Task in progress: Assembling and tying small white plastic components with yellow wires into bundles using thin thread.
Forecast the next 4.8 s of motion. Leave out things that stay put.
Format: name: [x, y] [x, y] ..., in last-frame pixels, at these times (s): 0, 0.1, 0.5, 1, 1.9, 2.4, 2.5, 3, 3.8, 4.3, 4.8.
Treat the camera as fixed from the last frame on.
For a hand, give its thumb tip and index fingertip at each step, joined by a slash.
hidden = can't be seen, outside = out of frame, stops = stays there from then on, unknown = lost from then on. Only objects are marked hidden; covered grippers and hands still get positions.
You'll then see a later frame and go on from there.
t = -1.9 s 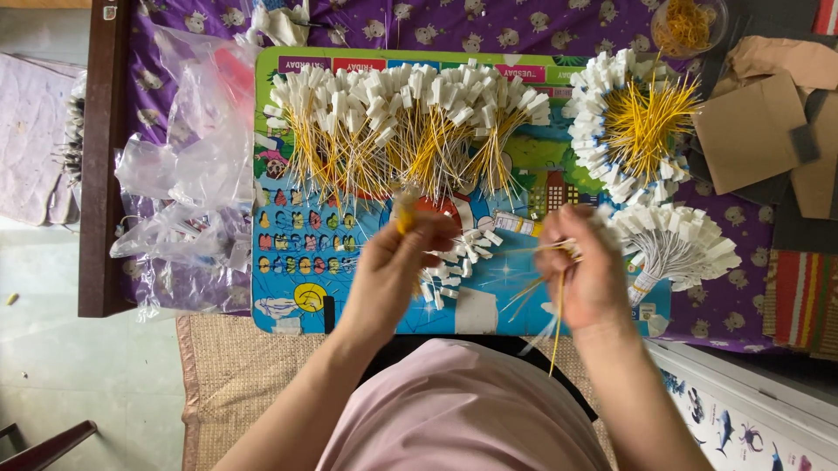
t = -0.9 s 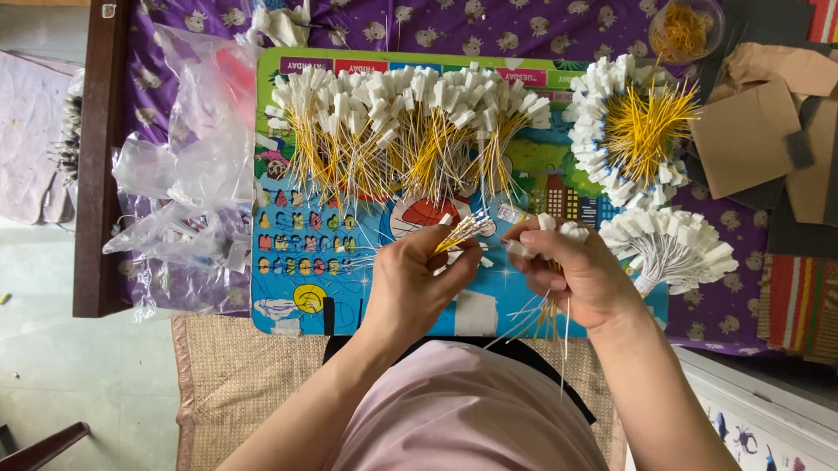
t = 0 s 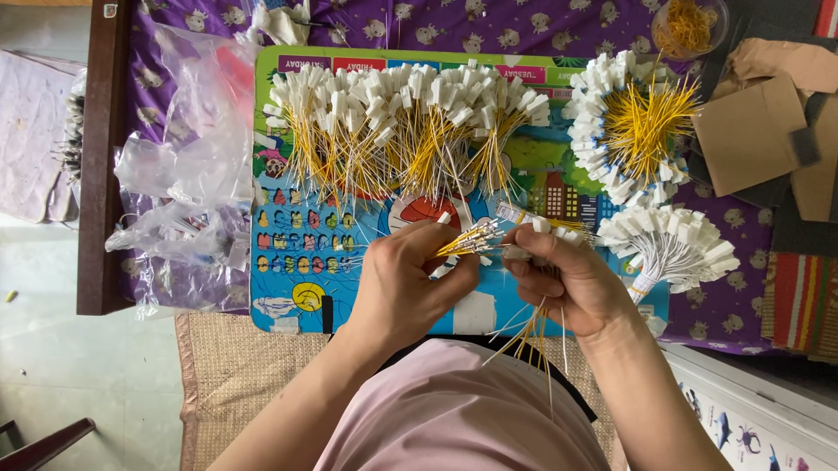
bunch of yellow wires with metal tips: [458, 245] [457, 246] [445, 239] [446, 232] [462, 246] [451, 247] [473, 251] [469, 248] [446, 228] [372, 220] [407, 235]
bunch of yellow and white wires with white connectors: [550, 255] [549, 255] [544, 256] [543, 257] [534, 257] [511, 261] [526, 257] [540, 249] [561, 243] [458, 235] [518, 233]
left hand: [472, 254]/[461, 258] [471, 254]/[461, 258] [461, 258]/[450, 269] [464, 258]/[451, 276] [472, 248]/[469, 256] [495, 253]/[501, 262] [487, 265]/[492, 279] [515, 274]/[499, 276] [476, 232]/[471, 223] [408, 228]/[405, 246] [439, 244]/[431, 259]
right hand: [523, 236]/[505, 241] [522, 238]/[503, 242] [524, 236]/[505, 236] [515, 248]/[497, 240] [504, 237]/[492, 233] [520, 227]/[493, 215] [518, 228]/[501, 217] [555, 209]/[531, 203] [534, 212]/[513, 220] [454, 229]/[447, 223] [474, 229]/[462, 224]

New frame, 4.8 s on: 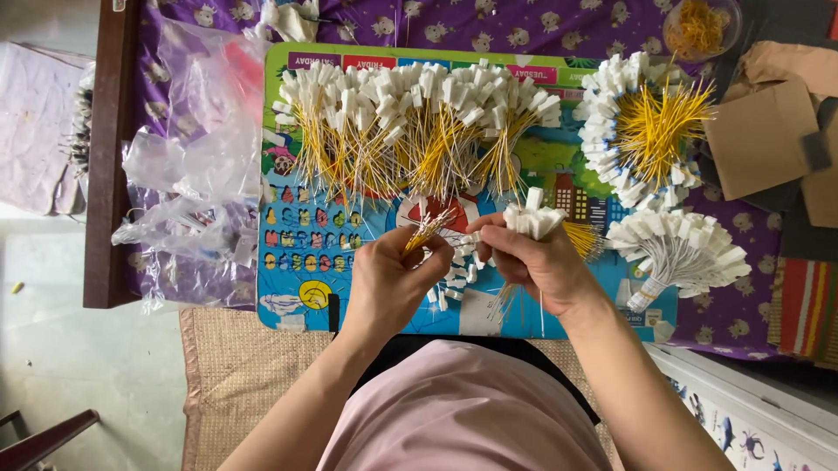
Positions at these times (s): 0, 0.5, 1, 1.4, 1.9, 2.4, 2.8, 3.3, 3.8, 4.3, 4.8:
bunch of yellow wires with metal tips: [419, 238] [421, 235] [444, 239] [447, 241] [401, 212] [412, 232] [438, 243] [456, 251] [438, 225] [417, 237] [428, 239]
bunch of yellow and white wires with white connectors: [530, 238] [532, 242] [529, 244] [527, 248] [548, 228] [515, 238] [543, 251] [540, 253] [570, 239] [497, 249] [543, 246]
left hand: [452, 248]/[443, 262] [447, 246]/[435, 262] [464, 240]/[459, 243] [468, 241]/[464, 242] [413, 218]/[436, 206] [452, 249]/[451, 252] [460, 257]/[455, 262] [464, 257]/[464, 252] [458, 231]/[482, 239] [450, 249]/[449, 256] [462, 263]/[459, 266]
right hand: [486, 233]/[474, 227] [486, 237]/[473, 233] [480, 236]/[473, 245] [478, 238]/[472, 245] [503, 224]/[512, 242] [470, 258]/[476, 249] [495, 256]/[485, 239] [492, 257]/[480, 242] [537, 227]/[531, 226] [507, 254]/[500, 254] [497, 251]/[503, 240]

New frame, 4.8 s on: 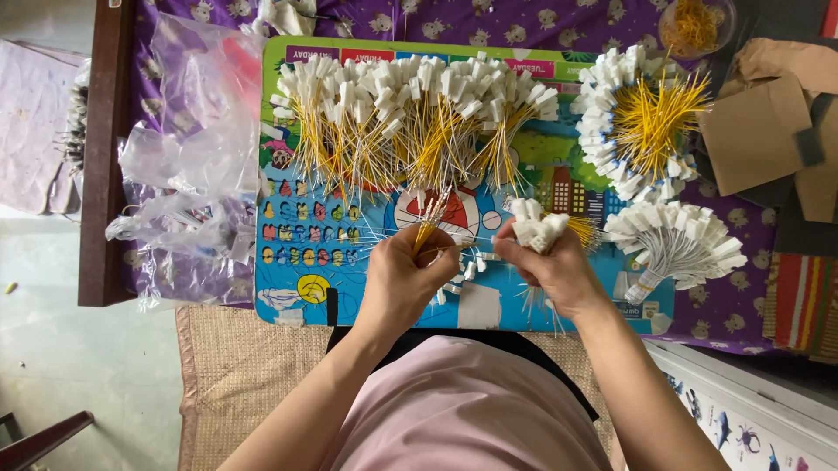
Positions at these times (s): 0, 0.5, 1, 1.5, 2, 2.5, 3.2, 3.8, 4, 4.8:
bunch of yellow wires with metal tips: [424, 232] [438, 236] [448, 243] [448, 233] [416, 224] [438, 234] [461, 249] [440, 240] [450, 241] [401, 223]
bunch of yellow and white wires with white connectors: [538, 238] [543, 244] [538, 245] [550, 237] [506, 257] [542, 255] [547, 256] [541, 252] [542, 253] [514, 246]
left hand: [458, 255]/[455, 258] [471, 259]/[464, 267] [473, 255]/[458, 272] [466, 240]/[478, 257] [434, 236]/[442, 241] [471, 254]/[455, 261] [479, 258]/[467, 261] [478, 253]/[469, 262] [474, 248]/[466, 255] [432, 234]/[438, 236]
right hand: [492, 243]/[498, 233] [505, 252]/[499, 233] [499, 257]/[490, 239] [510, 234]/[504, 231] [502, 260]/[504, 256] [495, 264]/[494, 249] [500, 261]/[491, 246] [493, 257]/[492, 241] [490, 254]/[484, 237] [483, 252]/[502, 250]

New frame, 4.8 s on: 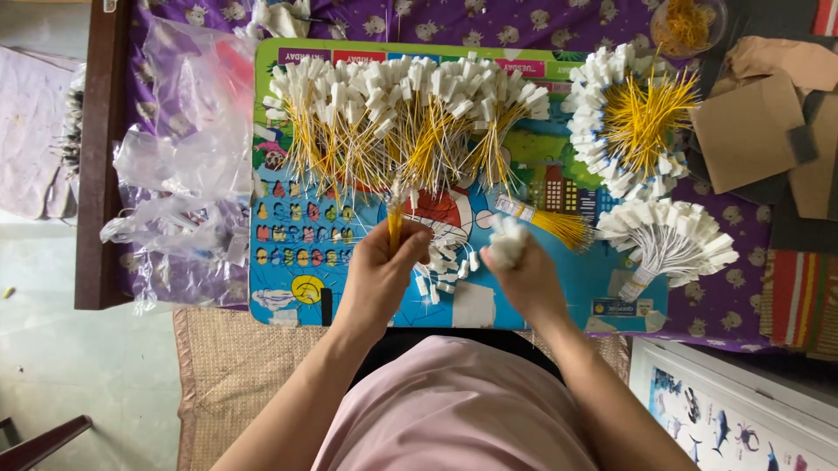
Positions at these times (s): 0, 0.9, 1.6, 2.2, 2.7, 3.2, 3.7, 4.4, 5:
bunch of yellow wires with metal tips: [394, 222] [443, 234] [456, 240] [450, 238] [391, 205] [398, 225] [429, 231] [438, 243] [460, 249]
bunch of yellow and white wires with white connectors: [508, 245] [528, 240] [523, 241] [525, 237] [517, 244] [486, 244] [524, 237] [534, 236] [539, 236]
left hand: [425, 233]/[431, 235] [456, 253]/[448, 267] [458, 259]/[454, 262] [467, 252]/[465, 257] [398, 214]/[412, 212] [430, 246]/[430, 250] [446, 255]/[439, 265] [456, 264]/[447, 268] [455, 259]/[455, 264]
right hand: [477, 251]/[496, 249] [492, 229]/[483, 243] [473, 234]/[474, 245] [497, 232]/[478, 230] [484, 249]/[498, 259] [459, 260]/[476, 258] [477, 240]/[478, 245] [491, 228]/[485, 241] [493, 234]/[498, 242]

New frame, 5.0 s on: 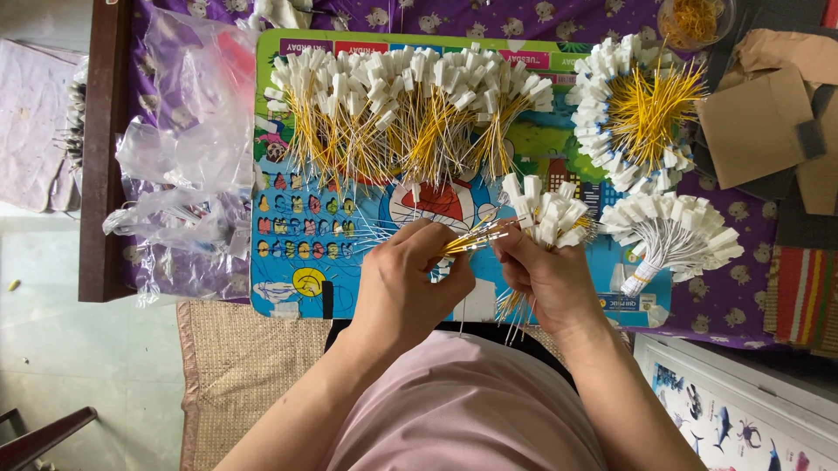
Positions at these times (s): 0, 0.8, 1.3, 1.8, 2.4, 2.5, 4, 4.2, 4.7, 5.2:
bunch of yellow wires with metal tips: [463, 243] [452, 239] [421, 218] [339, 203] [350, 197] [353, 206] [408, 233] [408, 237] [418, 234] [407, 224]
bunch of yellow and white wires with white connectors: [543, 230] [532, 233] [520, 228] [475, 124] [390, 110] [401, 107] stops
few wires with white connectors: hidden hidden hidden hidden hidden hidden [445, 242] [449, 242] [469, 242] [453, 252]
left hand: [459, 254]/[458, 259] [456, 251]/[455, 255] [452, 232]/[453, 246] [359, 211]/[383, 229] [355, 213]/[366, 214] [359, 215]/[372, 218] [435, 258]/[435, 263] [437, 256]/[434, 261] [432, 260]/[426, 268] [431, 263]/[433, 265]
right hand: [497, 229]/[502, 237] [481, 226]/[480, 239] [472, 226]/[465, 225] [438, 137]/[438, 127] [412, 134]/[417, 107] [440, 186]/[430, 179] [454, 239]/[446, 232] [459, 244]/[441, 225] [469, 248]/[465, 222] [442, 261]/[449, 237]

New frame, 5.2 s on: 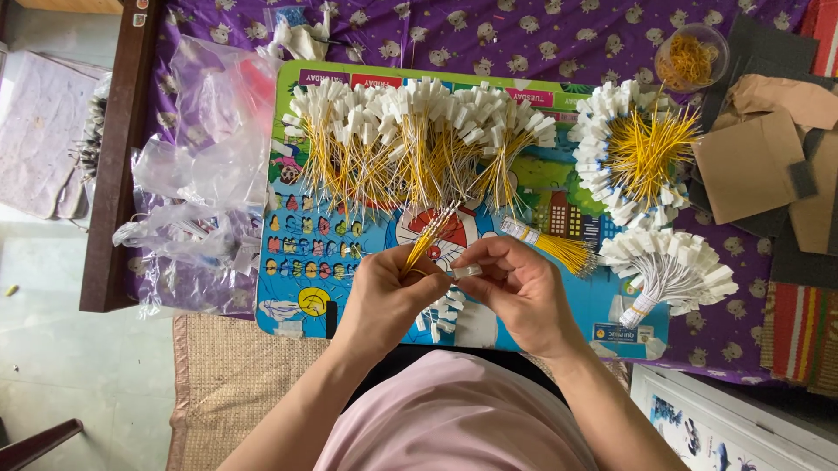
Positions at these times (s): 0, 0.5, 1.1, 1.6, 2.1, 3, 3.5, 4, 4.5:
bunch of yellow wires with metal tips: [423, 245] [426, 244] [426, 244] [428, 246] [416, 238] [434, 248] [443, 247] [433, 236] [402, 216]
few wires with white connectors: [466, 272] [467, 271] [465, 276] [475, 263] [496, 285] [508, 326] [504, 335] [502, 329] [523, 334]
left hand: [445, 282]/[447, 284] [456, 278]/[453, 281] [455, 280]/[452, 283] [457, 271]/[462, 278] [421, 252]/[431, 254] [448, 276]/[442, 282] [454, 274]/[447, 286] [456, 265]/[449, 275] [401, 232]/[420, 235]
right hand: [455, 281]/[462, 258] [457, 280]/[462, 255] [449, 284]/[452, 260] [467, 266]/[470, 241] [460, 288]/[450, 269] [482, 267]/[464, 264] [462, 273]/[447, 277] [476, 259]/[456, 244] [468, 262]/[483, 266]

